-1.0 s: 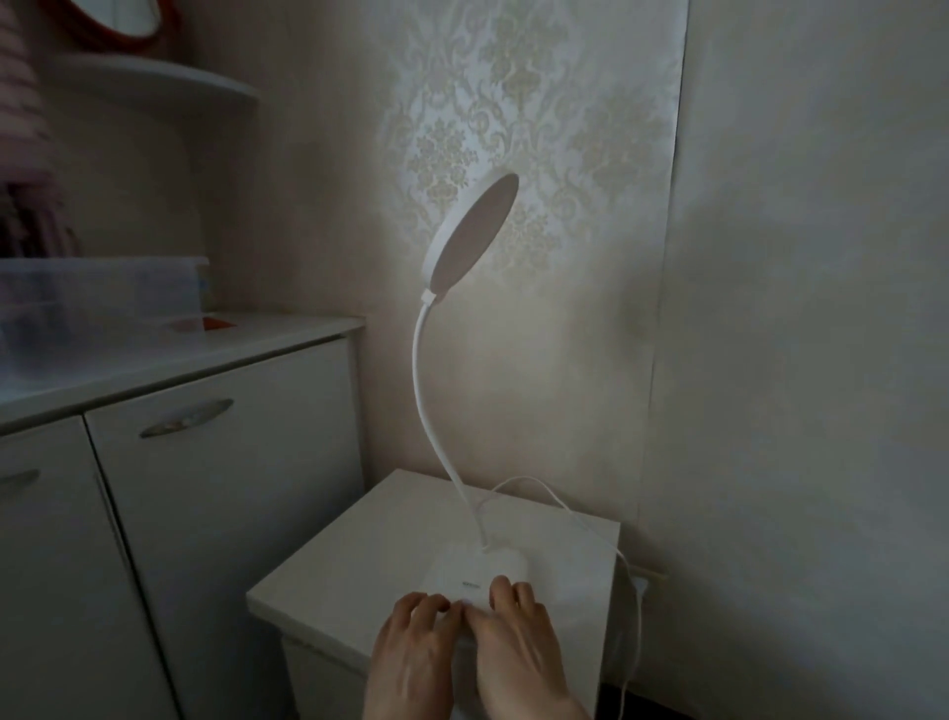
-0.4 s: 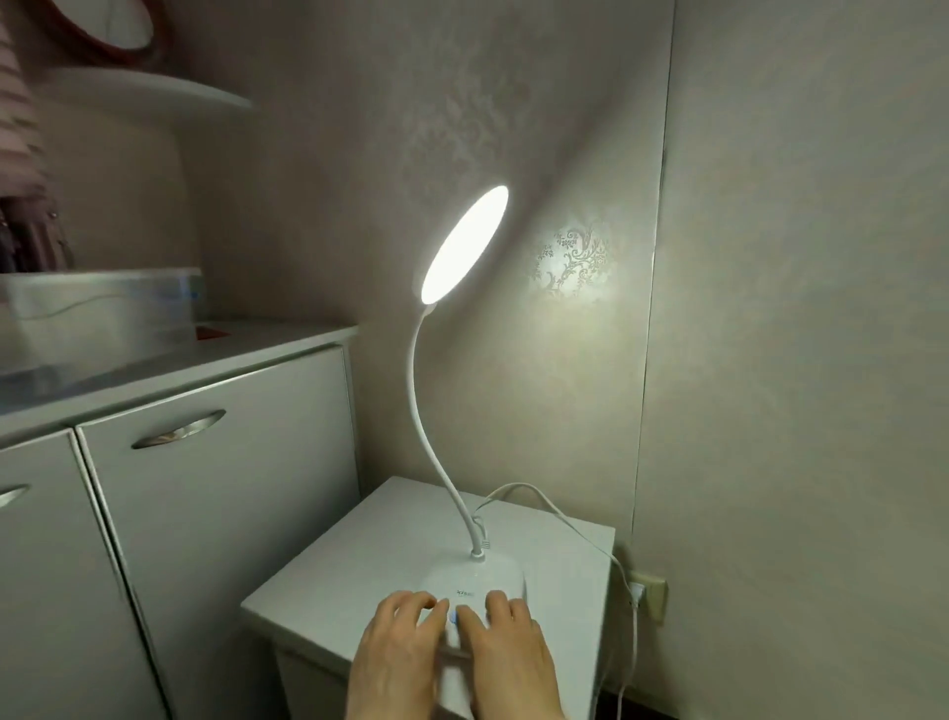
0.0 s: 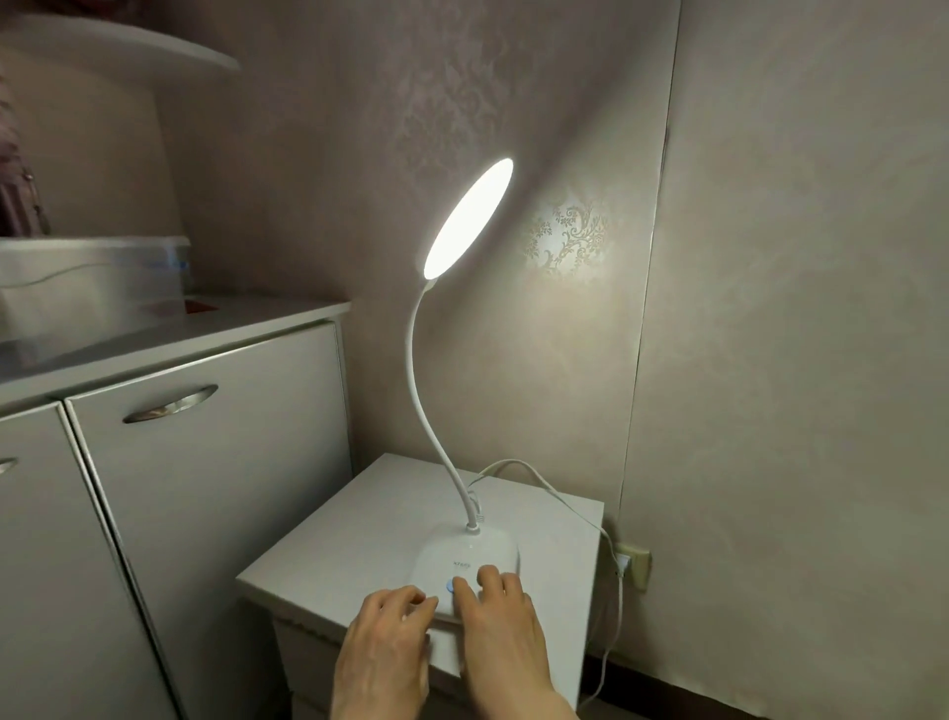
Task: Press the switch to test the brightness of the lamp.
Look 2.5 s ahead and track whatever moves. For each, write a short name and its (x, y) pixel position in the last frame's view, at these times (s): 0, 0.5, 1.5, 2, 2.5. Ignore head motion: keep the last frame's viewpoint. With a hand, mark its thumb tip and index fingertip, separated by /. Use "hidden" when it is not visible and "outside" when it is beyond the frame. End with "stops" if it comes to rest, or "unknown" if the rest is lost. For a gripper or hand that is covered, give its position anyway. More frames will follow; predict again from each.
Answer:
left hand: (421, 717)/(437, 643) outside/(433, 661) (430, 696)/(434, 699) (440, 669)/(453, 672) (446, 695)/(439, 682)
right hand: (479, 616)/(455, 563) (469, 644)/(453, 588) (463, 592)/(449, 577) (465, 598)/(457, 585) (467, 584)/(465, 581)

